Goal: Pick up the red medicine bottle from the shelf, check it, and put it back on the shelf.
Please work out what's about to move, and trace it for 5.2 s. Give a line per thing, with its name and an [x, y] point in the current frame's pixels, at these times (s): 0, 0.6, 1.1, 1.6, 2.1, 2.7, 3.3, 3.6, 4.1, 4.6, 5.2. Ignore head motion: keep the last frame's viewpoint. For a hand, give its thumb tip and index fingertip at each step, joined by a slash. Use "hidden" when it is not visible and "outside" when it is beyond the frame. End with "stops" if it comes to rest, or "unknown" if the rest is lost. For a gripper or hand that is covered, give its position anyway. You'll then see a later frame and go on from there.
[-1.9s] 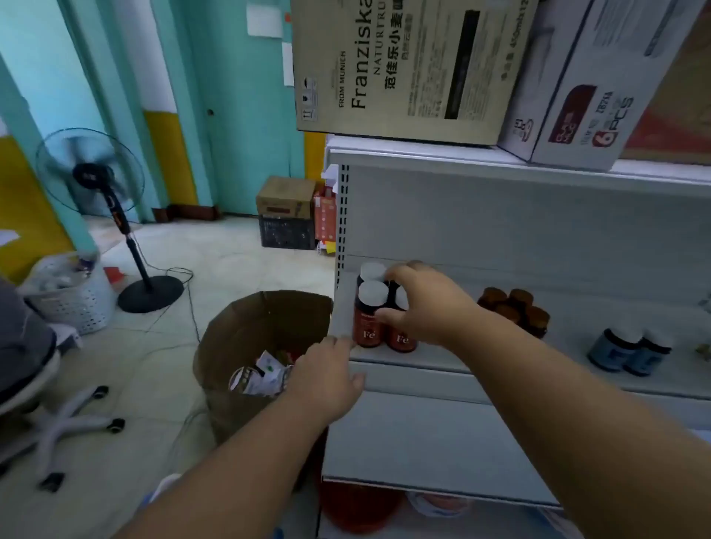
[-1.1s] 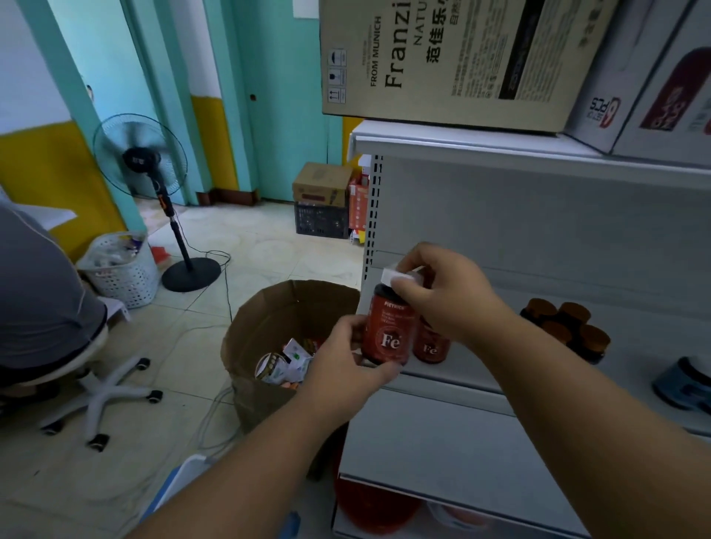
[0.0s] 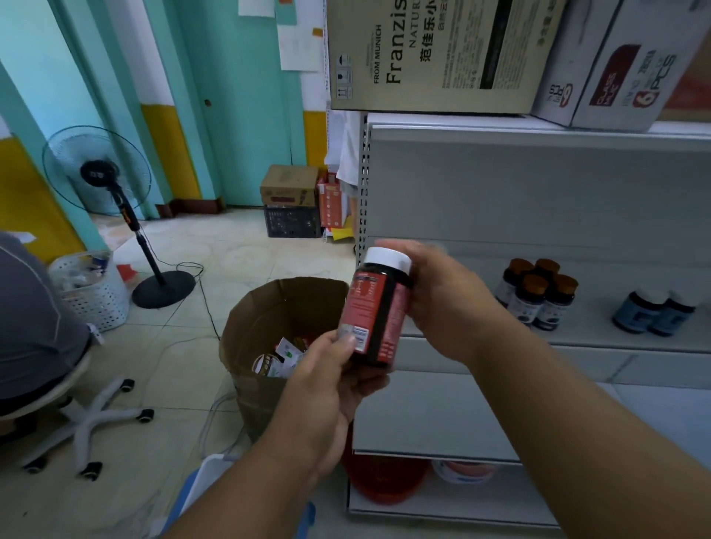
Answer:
red Fe bottle with white cap: [375, 310] [370, 307] [371, 306] [383, 298] [397, 288] [395, 300] [408, 284] [399, 288] [399, 293] [401, 292] hidden
red Fe bottle with white cap: [432, 307] [432, 307] [432, 307] [432, 307] [432, 307] [432, 307] [432, 307] [432, 307] [432, 307] [435, 297] [410, 312]
left hand: [361, 339]/[369, 331] [340, 332]/[359, 322] [341, 332]/[360, 323] [392, 333]/[369, 290] [398, 317]/[381, 288] [399, 308]/[382, 277] [413, 253]/[414, 287] [413, 305]/[393, 275] [414, 333]/[378, 298] [413, 338]/[379, 297] [429, 360]/[390, 318]
right hand: [394, 246]/[374, 255] [378, 256]/[367, 250] [385, 252]/[372, 256] [384, 276]/[385, 239] [390, 271]/[394, 246] [392, 301]/[397, 262] [389, 241]/[388, 261] [397, 269]/[390, 246] [398, 273]/[398, 252] [433, 278]/[440, 261] [413, 250]/[410, 270]

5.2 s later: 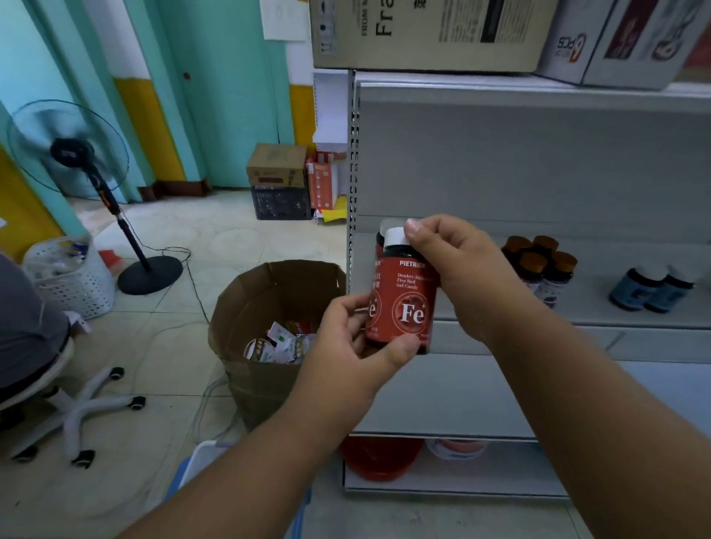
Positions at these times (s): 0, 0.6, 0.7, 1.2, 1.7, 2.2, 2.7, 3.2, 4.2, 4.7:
red Fe bottle with white cap: [403, 292] [385, 281] [385, 283] [364, 287] [370, 299] [364, 294] [367, 260] [435, 300] [437, 265] [428, 284]
left hand: [425, 344]/[381, 299] [385, 332]/[368, 301] [401, 335]/[378, 302] [361, 329]/[373, 305] [352, 320]/[369, 313] [385, 349]/[364, 309] [379, 267]/[348, 196] [439, 267]/[457, 333] [406, 317]/[373, 280] [406, 326]/[369, 282]
right hand: [406, 224]/[403, 246] [389, 228]/[375, 229] [383, 230]/[371, 234] [379, 234]/[358, 246] [360, 242]/[372, 248] [360, 251]/[370, 226] [350, 303]/[372, 234] [414, 221]/[403, 259] [430, 252]/[442, 224] [406, 240]/[413, 216]

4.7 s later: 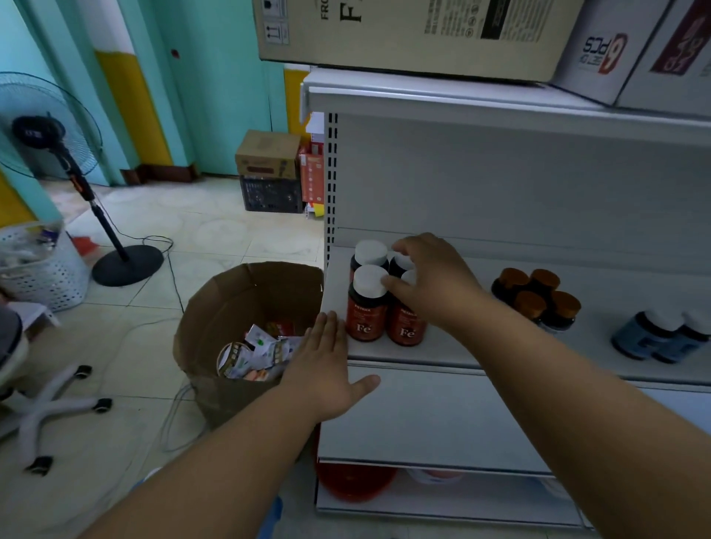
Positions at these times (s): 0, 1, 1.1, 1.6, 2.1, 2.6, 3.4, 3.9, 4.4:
red Fe bottle with white cap: [369, 259] [363, 231] [365, 247] [366, 320] [348, 342] [343, 354] [325, 346] [324, 363] [333, 335]
left hand: [378, 372]/[341, 313] [365, 335]/[328, 282] [356, 323]/[321, 268] [357, 427]/[327, 349] [337, 455]/[317, 368] [286, 457]/[316, 394] [246, 429]/[303, 395] [299, 488]/[300, 404] [327, 369]/[299, 274]
right hand: [381, 275]/[393, 244] [378, 215]/[383, 189] [383, 216]/[382, 197] [380, 267]/[361, 272] [341, 300]/[350, 291] [307, 325]/[323, 299] [323, 311]/[316, 300] [281, 341]/[314, 287] [268, 448]/[291, 340]

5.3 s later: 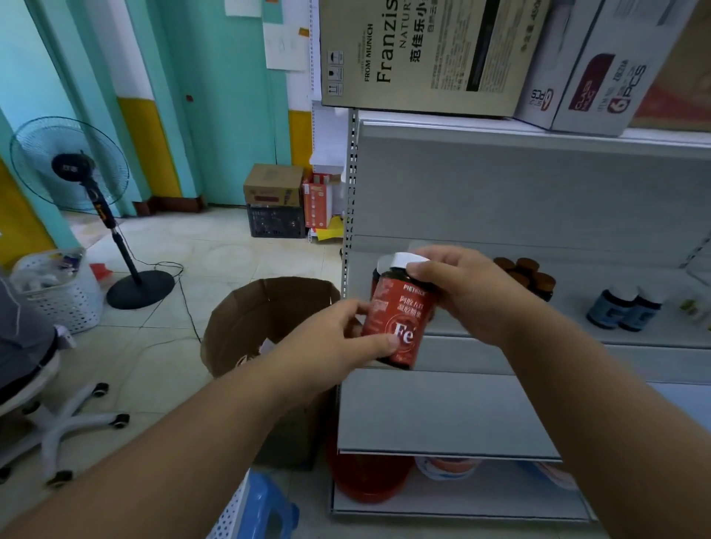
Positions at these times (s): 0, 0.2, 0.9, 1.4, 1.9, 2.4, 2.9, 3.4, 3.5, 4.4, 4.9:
red Fe bottle with white cap: [399, 311] [394, 259] [388, 243] [386, 250] stops
red Fe bottle with white cap: hidden hidden hidden hidden [415, 253] [434, 246] [419, 312] [408, 321] [403, 319] [380, 322] [362, 316]
left hand: [403, 340]/[387, 313] [387, 292]/[366, 260] [394, 334]/[365, 294] [393, 341]/[365, 295] [394, 344]/[365, 297] [407, 338]/[381, 292] [440, 369]/[406, 335] [424, 368]/[394, 336] [406, 359]/[393, 339] [355, 352]/[382, 341] [332, 353]/[360, 344]
right hand: [405, 268]/[397, 266] [400, 233]/[405, 205] [388, 245]/[387, 224] [395, 244]/[393, 245] [415, 246]/[420, 231] [437, 230]/[440, 215] [430, 257]/[427, 263] [416, 266]/[408, 266] [418, 268]/[402, 263] [390, 266]/[371, 261] [371, 275]/[363, 268]

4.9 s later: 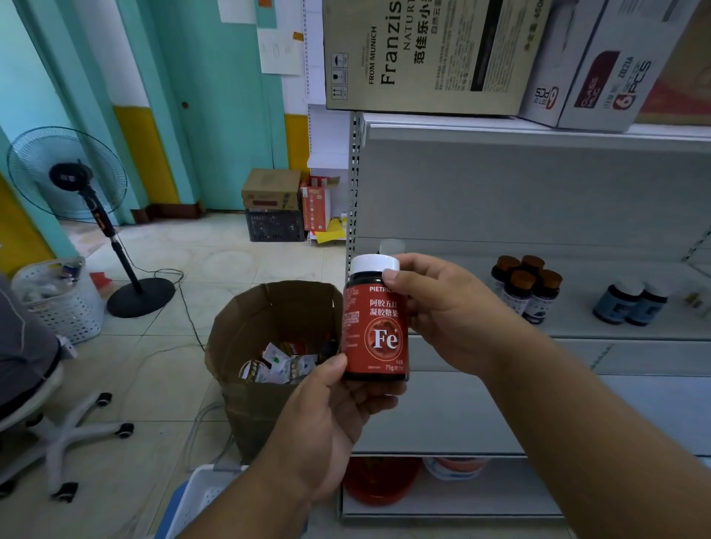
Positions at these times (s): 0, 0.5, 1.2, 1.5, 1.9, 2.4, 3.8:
red Fe bottle with white cap: [375, 319] [382, 304] [397, 308] [415, 328] [420, 338] [454, 235] hidden
left hand: [347, 358]/[373, 347] [400, 363]/[379, 303] [391, 364]/[393, 286] [410, 310]/[432, 356] [430, 337]/[418, 356] [437, 271]/[418, 236] [447, 254]/[431, 227]
right hand: [384, 278]/[374, 271] [382, 303]/[393, 247] [386, 343]/[406, 272] [410, 252]/[396, 283] [417, 282]/[403, 302] [463, 219]/[473, 189] [477, 248]/[476, 227]

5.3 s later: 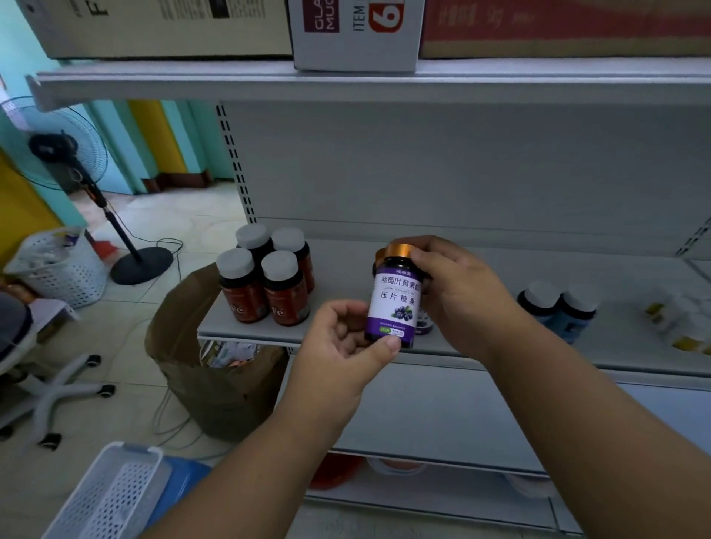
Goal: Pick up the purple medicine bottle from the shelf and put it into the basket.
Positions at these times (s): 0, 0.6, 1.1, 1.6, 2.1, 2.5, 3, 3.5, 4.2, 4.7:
purple bottle with orange cap: [394, 297] [375, 304] [379, 302] [379, 306] [378, 290] [381, 277] [411, 331] [387, 307] [385, 300] [388, 302]
left hand: [397, 349]/[371, 313] [378, 346]/[366, 313] [375, 340]/[379, 316] [352, 336]/[384, 321] [385, 329]/[379, 296] [369, 281]/[370, 223] [406, 315]/[431, 356] [388, 339]/[386, 312] [391, 359]/[362, 304] [392, 363]/[364, 304]
right hand: [408, 253]/[393, 251] [378, 257]/[381, 251] [380, 249]/[375, 254] [379, 267]/[375, 262] [379, 270]/[381, 243] [374, 319]/[395, 259] [396, 267]/[396, 301] [381, 291]/[379, 260] [379, 287]/[392, 269] [413, 295]/[422, 274]

